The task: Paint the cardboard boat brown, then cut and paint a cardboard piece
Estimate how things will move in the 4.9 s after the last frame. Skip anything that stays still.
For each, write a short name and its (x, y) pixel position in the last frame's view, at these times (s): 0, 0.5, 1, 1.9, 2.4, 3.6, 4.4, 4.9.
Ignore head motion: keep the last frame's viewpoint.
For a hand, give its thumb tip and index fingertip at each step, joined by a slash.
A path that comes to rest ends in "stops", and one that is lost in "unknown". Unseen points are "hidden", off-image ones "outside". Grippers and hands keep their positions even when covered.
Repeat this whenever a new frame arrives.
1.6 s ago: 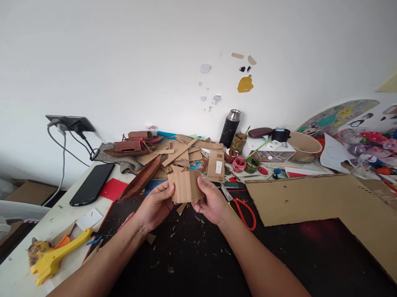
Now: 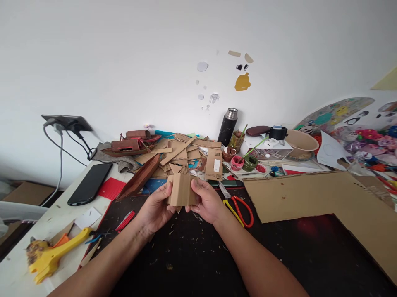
creased cardboard strip: (182, 190) (179, 183) (167, 179) (143, 166) (141, 166) (176, 173) (183, 167) (186, 167)
left hand: (176, 185)/(180, 183) (172, 198)/(176, 179) (159, 183)/(169, 172) (131, 171)/(147, 163) (132, 172)/(145, 162) (162, 177)/(179, 167) (163, 157)/(170, 170) (176, 162)/(171, 172)
right hand: (192, 179)/(183, 185) (193, 174)/(187, 181) (187, 180)/(175, 197) (174, 190)/(172, 200) (172, 195)/(171, 204) (186, 179)/(180, 189) (199, 169)/(201, 183) (201, 168)/(201, 179)

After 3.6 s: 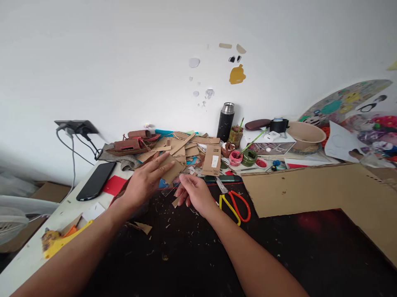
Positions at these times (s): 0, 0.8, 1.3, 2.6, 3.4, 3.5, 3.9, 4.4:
creased cardboard strip: (172, 169) (178, 163) (181, 163) (182, 172) (183, 175) (183, 175) (182, 174) (168, 183)
left hand: (158, 173)/(174, 163) (157, 153)/(165, 166) (170, 158)/(166, 168) (169, 161)/(169, 170) (175, 164)/(172, 172) (172, 162)/(172, 171) (170, 161)/(170, 173) (175, 148)/(174, 147)
right hand: (179, 173)/(176, 184) (193, 164)/(196, 179) (195, 163)/(196, 174) (194, 163)/(194, 173) (196, 162)/(202, 179) (196, 162)/(202, 179) (191, 165)/(197, 179) (185, 169)/(189, 184)

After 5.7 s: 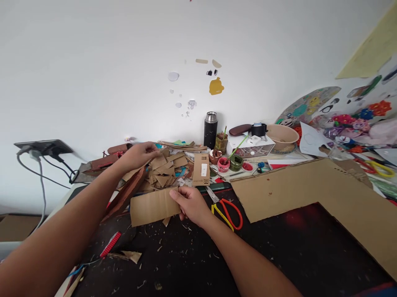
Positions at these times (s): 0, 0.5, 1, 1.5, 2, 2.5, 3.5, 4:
creased cardboard strip: (155, 206) (156, 204) (198, 169) (201, 172) stops
cardboard piece with printed back: (166, 146) (153, 145) (152, 162) (176, 182) (175, 180) (170, 188) (169, 192) (174, 194)
left hand: (162, 152)/(157, 155) (141, 136)/(135, 143) (145, 168)/(143, 170) (164, 206)/(171, 204) (164, 183)/(165, 186) (157, 182)/(159, 186) (156, 182)/(164, 184) (165, 184)/(171, 182)
right hand: (168, 190)/(174, 201) (168, 189)/(174, 201) (191, 171)/(184, 181) (190, 171)/(186, 186) (179, 178)/(184, 191) (180, 179)/(185, 192) (183, 177)/(180, 184) (186, 176)/(176, 184)

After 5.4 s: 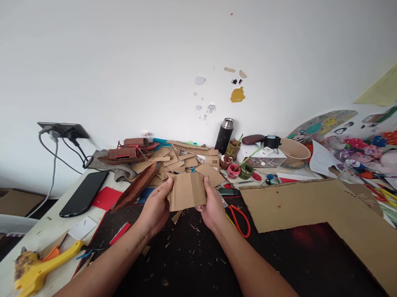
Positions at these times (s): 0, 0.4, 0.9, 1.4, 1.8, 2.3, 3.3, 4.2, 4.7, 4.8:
cardboard piece with printed back: (187, 191) (190, 192) (191, 192) (179, 182) (173, 177) (176, 179) (190, 199) (144, 161) (161, 170) (161, 170)
scissors with red and yellow handles: (234, 214) (234, 214) (234, 214) (234, 214) (226, 216) (226, 221) (205, 237) (184, 204) (189, 205) (191, 204)
left hand: (178, 179)/(181, 182) (183, 185)/(183, 186) (183, 185)/(185, 182) (177, 180)/(174, 174) (171, 177)/(169, 169) (173, 180)/(172, 174) (185, 188)/(184, 186) (137, 158)/(134, 156) (158, 165)/(156, 164) (159, 165)/(156, 164)
right hand: (206, 174)/(196, 184) (204, 173)/(194, 182) (205, 174)/(194, 185) (202, 179)/(193, 198) (227, 215)/(229, 215) (232, 233)/(228, 227) (198, 223)/(195, 222) (174, 200)/(170, 199) (178, 200)/(174, 199) (179, 197)/(176, 198)

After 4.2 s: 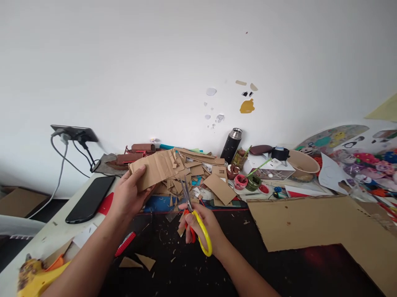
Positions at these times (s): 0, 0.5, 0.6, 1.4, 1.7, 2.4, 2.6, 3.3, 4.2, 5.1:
cardboard piece with printed back: (154, 169) (171, 180) (171, 180) (172, 182) (172, 181) (173, 181) (173, 181) (179, 186) (180, 188) (184, 193)
scissors with red and yellow handles: (194, 218) (200, 219) (202, 218) (201, 218) (201, 216) (203, 216) (204, 218) (208, 218) (209, 220) (213, 219)
left hand: (148, 167)/(144, 164) (169, 175)/(165, 174) (169, 175)/(165, 173) (172, 177)/(167, 174) (172, 177)/(167, 175) (174, 179)/(166, 178) (174, 179)/(167, 179) (179, 182)/(172, 180) (181, 185)/(173, 184) (187, 188)/(178, 186)
right hand: (184, 213)/(178, 210) (188, 213)/(182, 210) (189, 210)/(184, 209) (186, 211)/(185, 214) (185, 212)/(187, 217) (185, 213)/(188, 215) (187, 213)/(185, 211) (190, 210)/(187, 213) (191, 207)/(198, 222) (192, 211)/(195, 216)

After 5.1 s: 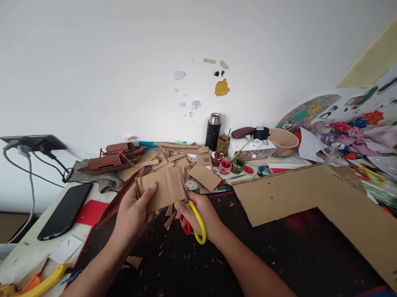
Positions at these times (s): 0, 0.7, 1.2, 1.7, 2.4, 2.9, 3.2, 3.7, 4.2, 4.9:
cardboard piece with printed back: (161, 188) (162, 189) (162, 190) (160, 191) (156, 191) (153, 193) (152, 193) (154, 197) stops
scissors with red and yellow handles: (191, 209) (191, 208) (192, 208) (190, 208) (188, 210) (185, 214) stops
left hand: (161, 182)/(155, 181) (163, 184)/(157, 185) (162, 185)/(157, 185) (161, 185)/(155, 186) (156, 185)/(152, 182) (154, 188)/(149, 185) (153, 187)/(147, 188) (155, 190)/(151, 188) (156, 195)/(152, 195) (160, 201)/(153, 195)

